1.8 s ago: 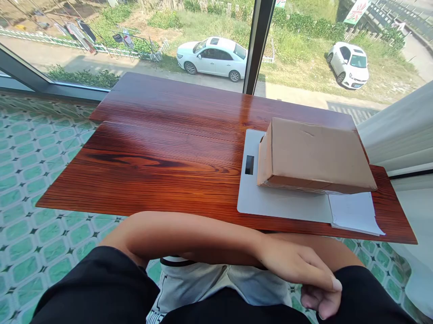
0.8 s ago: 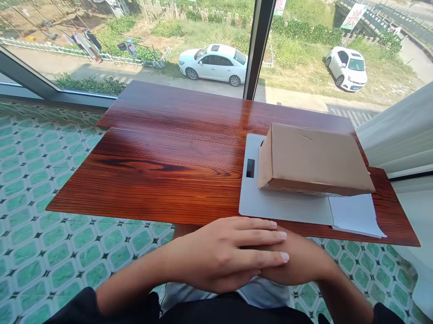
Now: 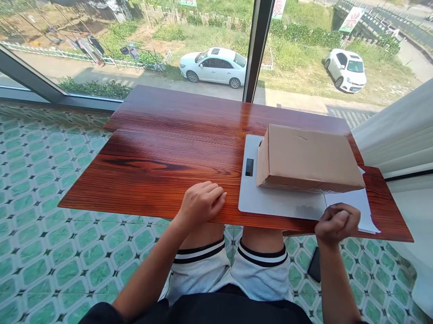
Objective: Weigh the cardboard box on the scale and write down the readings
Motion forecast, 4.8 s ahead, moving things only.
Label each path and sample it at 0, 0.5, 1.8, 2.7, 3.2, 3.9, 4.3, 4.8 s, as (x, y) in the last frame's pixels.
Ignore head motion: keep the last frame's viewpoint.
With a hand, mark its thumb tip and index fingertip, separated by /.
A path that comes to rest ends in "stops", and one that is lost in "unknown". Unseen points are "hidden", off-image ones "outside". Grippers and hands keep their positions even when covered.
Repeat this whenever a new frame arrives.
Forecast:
brown cardboard box: (309, 159) (309, 159) (309, 159) (309, 159) (303, 162) (308, 164) (305, 160) (284, 152)
left hand: (223, 193)/(217, 202) (227, 192)/(220, 199) (226, 192)/(220, 197) (240, 186)/(242, 167) (263, 159)/(254, 142) (273, 163)/(264, 144) (267, 160)/(261, 140) (238, 153)/(236, 131)
right hand: (343, 213)/(332, 211) (333, 205)/(321, 208) (336, 201)/(323, 206) (357, 202)/(352, 191) (354, 180)/(342, 165) unknown

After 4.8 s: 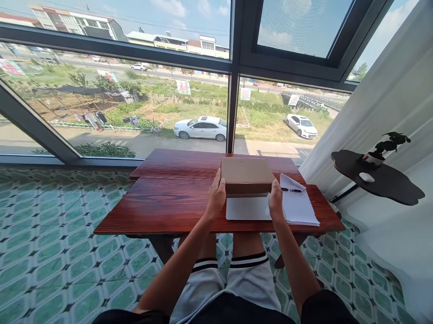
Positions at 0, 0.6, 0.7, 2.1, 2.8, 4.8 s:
brown cardboard box: (247, 176) (215, 175) (212, 176) (195, 184) stops
left hand: (222, 179)/(221, 168) (187, 180)/(188, 169) (183, 180)/(185, 170) (165, 190)/(166, 180) (165, 193)/(166, 183) (254, 244)/(258, 241)
right hand: (275, 181)/(272, 177) (244, 178)/(240, 174) (241, 178)/(237, 174) (214, 187)/(221, 181) (214, 188)/(220, 182) (245, 200)/(240, 206)

